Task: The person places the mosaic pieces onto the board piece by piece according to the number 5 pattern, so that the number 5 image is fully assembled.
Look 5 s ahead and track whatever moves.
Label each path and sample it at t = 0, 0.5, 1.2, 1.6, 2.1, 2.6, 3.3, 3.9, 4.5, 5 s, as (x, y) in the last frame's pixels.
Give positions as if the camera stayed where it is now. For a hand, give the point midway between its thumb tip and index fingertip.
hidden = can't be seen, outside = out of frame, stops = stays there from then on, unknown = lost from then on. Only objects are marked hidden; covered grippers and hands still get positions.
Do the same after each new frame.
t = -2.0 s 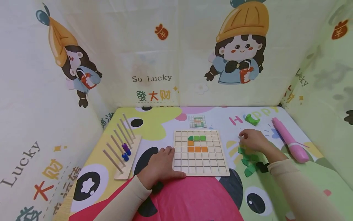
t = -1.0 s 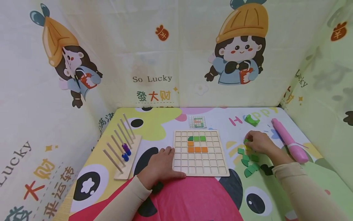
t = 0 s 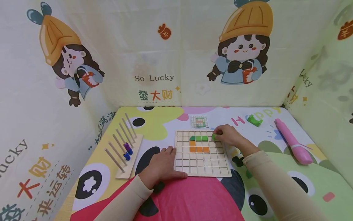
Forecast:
yellow quarter-circle tile: (250, 148) (250, 148) (250, 148) (250, 148) (250, 148) (249, 148) (246, 143) (219, 145) (212, 150) (213, 150)
right hand: (215, 137) (211, 137) (211, 137) (225, 134) (250, 149) (251, 151) (248, 145) (220, 146) (213, 150) (213, 150)

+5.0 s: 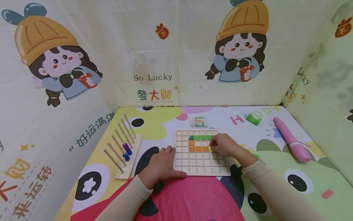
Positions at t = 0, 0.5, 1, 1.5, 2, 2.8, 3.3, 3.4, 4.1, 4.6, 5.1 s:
green square tile: (242, 150) (242, 150) (242, 150) (241, 150) (235, 149) (213, 154) stops
right hand: (211, 149) (227, 143) (242, 150) (243, 152) (236, 150) (215, 155) (213, 156) (213, 156) (224, 153) (244, 156) (248, 160)

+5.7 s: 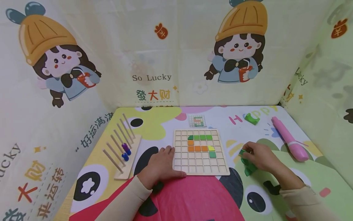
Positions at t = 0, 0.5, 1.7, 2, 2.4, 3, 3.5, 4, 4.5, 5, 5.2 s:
green square tile: (242, 152) (222, 156) (213, 161) stops
right hand: (243, 155) (223, 158) (214, 162) (213, 163) (215, 161) (246, 163) (258, 166) (250, 169) (245, 165) stops

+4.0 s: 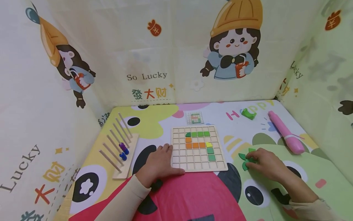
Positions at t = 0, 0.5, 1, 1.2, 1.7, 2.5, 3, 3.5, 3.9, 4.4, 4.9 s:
green quarter-circle tile: (242, 156) (241, 156) (241, 155) (242, 155) (241, 155) (217, 159) (212, 164) stops
right hand: (248, 164) (243, 160) (243, 158) (243, 158) (244, 159) (218, 161) (213, 165) (212, 166) (219, 160) (249, 160) (256, 162)

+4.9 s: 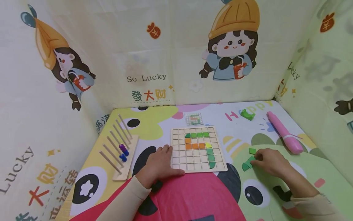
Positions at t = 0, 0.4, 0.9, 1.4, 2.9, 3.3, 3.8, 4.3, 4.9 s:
green square tile: (252, 160) (252, 158) (241, 153) (216, 154) (205, 166) stops
right hand: (256, 162) (256, 161) (244, 155) (218, 155) (205, 167) (215, 165) (245, 164) (249, 167) (248, 165)

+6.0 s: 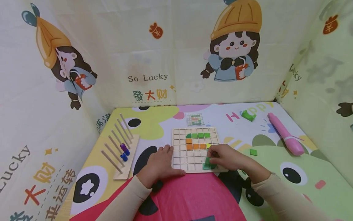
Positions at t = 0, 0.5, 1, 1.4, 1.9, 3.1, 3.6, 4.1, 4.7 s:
green square tile: (208, 161) (199, 165) stops
green quarter-circle tile: hidden hidden hidden hidden hidden (243, 168) (241, 166) (227, 160) (197, 164)
right hand: (210, 162) (201, 166) (199, 167) (198, 169) (210, 172) (247, 173) (245, 171) (227, 164) (199, 163)

